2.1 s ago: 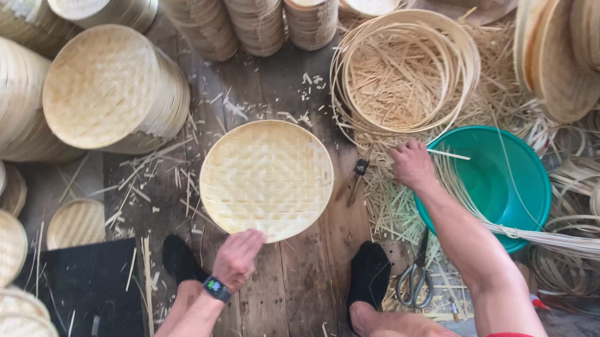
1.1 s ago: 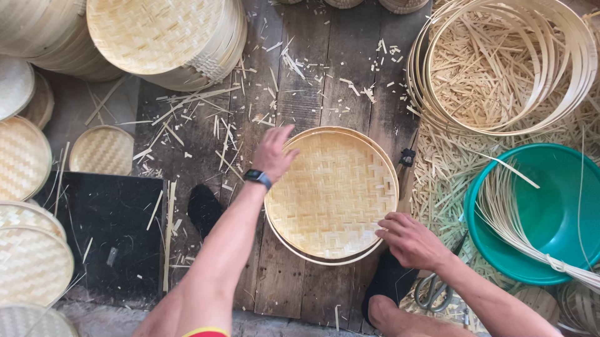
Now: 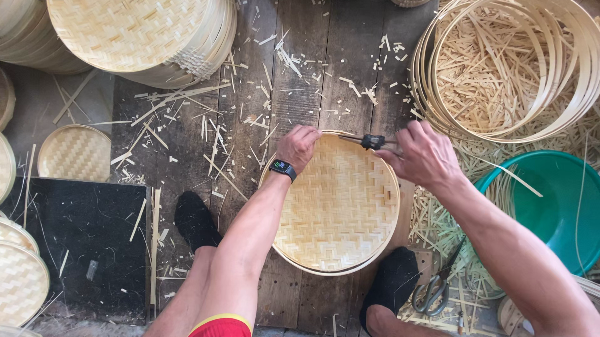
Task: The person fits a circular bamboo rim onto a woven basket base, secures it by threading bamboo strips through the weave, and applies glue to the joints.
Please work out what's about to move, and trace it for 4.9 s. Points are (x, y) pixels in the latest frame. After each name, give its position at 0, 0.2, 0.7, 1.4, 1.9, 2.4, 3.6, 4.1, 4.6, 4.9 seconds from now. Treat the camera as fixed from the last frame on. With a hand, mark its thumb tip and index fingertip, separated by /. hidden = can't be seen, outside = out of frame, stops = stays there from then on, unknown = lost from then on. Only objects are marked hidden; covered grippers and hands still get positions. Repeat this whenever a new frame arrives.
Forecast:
round woven bamboo tray: (330, 201) (331, 199) (330, 204) (328, 208) (327, 199) (326, 199) (322, 188) (326, 211) stops
thin bamboo rim hoop: (330, 203) (332, 202) (330, 205) (324, 205) (323, 196) (325, 196) (322, 185) (326, 207) (326, 204) (328, 210)
wooden clamp with black binding: (373, 142) (362, 130) (270, 164) stops
left hand: (314, 135)/(320, 133) (313, 135)/(319, 134) (316, 140)/(311, 120) (295, 269)/(288, 259) (298, 257)/(289, 252) (306, 266)/(292, 258) (301, 254)/(292, 253) (303, 280)/(291, 267) (313, 275)/(297, 264) (315, 280)/(297, 269)
right hand: (377, 154)/(402, 140) (363, 146)/(397, 132) (373, 159)/(385, 135) (349, 271)/(356, 263) (351, 261)/(355, 257) (341, 272)/(337, 263) (346, 250)/(350, 238) (366, 271)/(365, 270) (397, 238)/(395, 197) (330, 158)/(346, 129)

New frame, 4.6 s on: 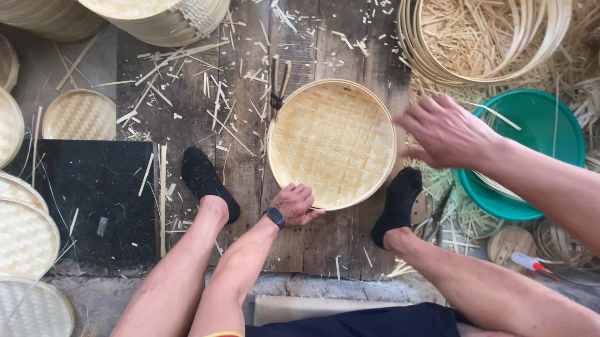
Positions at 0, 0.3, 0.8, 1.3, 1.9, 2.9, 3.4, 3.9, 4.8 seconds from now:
round woven bamboo tray: (332, 144) (335, 155) (337, 159) (335, 159) (335, 157) (347, 154) (350, 137) (348, 147) (349, 144)
thin bamboo rim hoop: (332, 145) (334, 150) (334, 149) (332, 150) (334, 152) (342, 151) (346, 139) (345, 146) (346, 144)
wooden clamp with black binding: (276, 99) (276, 99) (276, 99) (276, 99) (276, 99) (294, 88) (283, 103) stops
left hand: (322, 212)/(306, 204) (324, 214)/(306, 207) (324, 211)/(308, 205) (324, 212)/(308, 207) (328, 215)/(311, 209) (332, 217)/(314, 209) (329, 211)/(328, 205) (328, 209)/(318, 202) (287, 157)/(276, 146)
right hand: (403, 157)/(400, 120) (333, 100)/(348, 71) (309, 101)/(315, 85) (346, 93)/(348, 87) (388, 124)/(400, 122) (317, 66)/(318, 62) (335, 212)/(339, 200) (338, 214)/(340, 211) (310, 93)/(323, 75)

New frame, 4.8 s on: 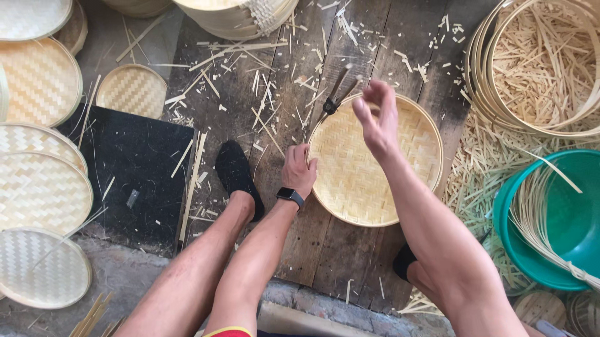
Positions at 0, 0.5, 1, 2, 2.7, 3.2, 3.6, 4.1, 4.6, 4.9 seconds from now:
round woven bamboo tray: (375, 159) (374, 161) (367, 150) (367, 150) (367, 150) (367, 150) (367, 150) (376, 151) (367, 155) (369, 154)
thin bamboo rim hoop: (375, 159) (373, 162) (340, 179) (157, 99) (183, 100) stops
wooden clamp with black binding: (331, 105) (362, 116) (386, 148) stops
thin bamboo rim hoop: hidden hidden hidden hidden (539, 46) (366, 171) (382, 142) (386, 143) (372, 147) (373, 145)
left hand: (315, 159)/(306, 147) (307, 153)/(303, 142) (323, 140)/(328, 119) (248, 198)/(241, 186) (254, 127)/(246, 120) (323, 105)/(325, 102) (311, 115)/(307, 113) (318, 123)/(317, 102) (323, 105)/(327, 92) (323, 102)/(328, 90)
right hand: (356, 101)/(371, 87) (400, 62)/(391, 82) (374, 117)/(372, 120) (521, 120)/(522, 119) (490, 140)/(486, 134) (437, 141)/(457, 117) (446, 111)/(449, 107) (419, 88)/(419, 84) (424, 111)/(427, 107) (382, 136)/(402, 114)

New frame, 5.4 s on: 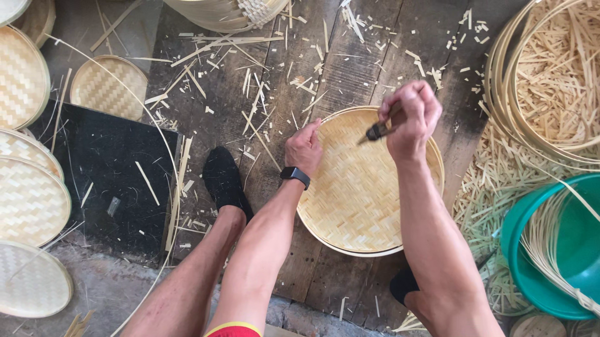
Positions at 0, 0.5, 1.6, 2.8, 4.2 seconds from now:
round woven bamboo tray: (369, 180) (372, 178) (353, 172) (360, 168) (368, 184)
wooden clamp with black binding: (377, 131) (347, 104) (335, 124) stops
thin bamboo rim hoop: (369, 182) (371, 180) (356, 178) (362, 173) (368, 182)
left hand: (314, 131)/(318, 118) (316, 129)/(319, 117) (322, 245)/(313, 236) (323, 243)/(317, 231) (333, 247)/(322, 235)
right hand: (407, 94)/(403, 102) (360, 73)/(362, 67) (367, 249)/(377, 242) (381, 251)/(373, 242) (348, 118)/(362, 112)

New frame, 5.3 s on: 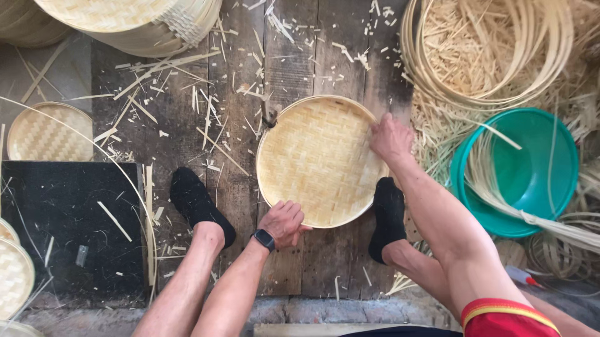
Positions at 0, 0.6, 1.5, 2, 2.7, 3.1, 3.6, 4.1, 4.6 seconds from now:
round woven bamboo tray: (323, 161) (315, 154) (320, 154) (326, 154) (324, 154) (330, 149) (329, 156) (326, 155) (323, 154)
wooden clamp with black binding: (269, 118) (269, 118) (269, 118) (243, 124) (265, 117) stops
thin bamboo rim hoop: (323, 161) (315, 154) (320, 154) (326, 154) (324, 154) (330, 149) (329, 156) (326, 155) (323, 154)
left hand: (307, 229)/(296, 223) (312, 222)/(304, 223) (300, 225)/(288, 216) (304, 224)/(291, 213) (320, 225)/(307, 218) (309, 222)/(307, 216) (308, 224)/(300, 216) (305, 226)/(293, 222) (303, 223)/(293, 221)
right hand: (372, 126)/(384, 125) (339, 219)/(342, 216) (339, 219)/(340, 215) (225, 86)/(236, 112) (299, 103)/(297, 93) (321, 226)/(324, 217) (318, 227)/(320, 224) (328, 228)/(325, 224) (323, 227)/(326, 217)

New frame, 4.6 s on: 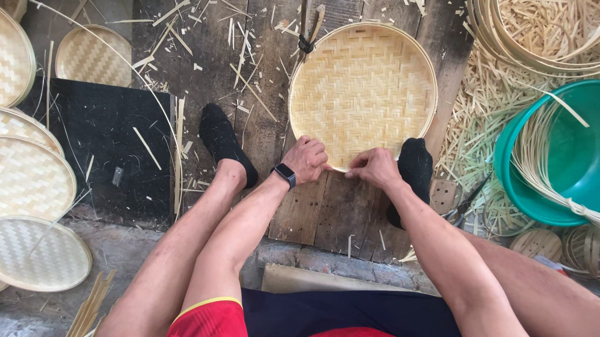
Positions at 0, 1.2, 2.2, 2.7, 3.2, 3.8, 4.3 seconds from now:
round woven bamboo tray: (363, 97) (356, 102) (359, 102) (355, 96) (357, 96) (348, 98) (350, 99)
thin bamboo rim hoop: (363, 97) (356, 102) (359, 102) (355, 96) (357, 96) (348, 98) (350, 99)
right hand: (349, 175)/(354, 165) (341, 176)/(344, 174) (336, 176)/(339, 172) (332, 171)/(339, 168) (330, 169)/(338, 165) (334, 175)/(338, 167) (335, 170)/(341, 166)

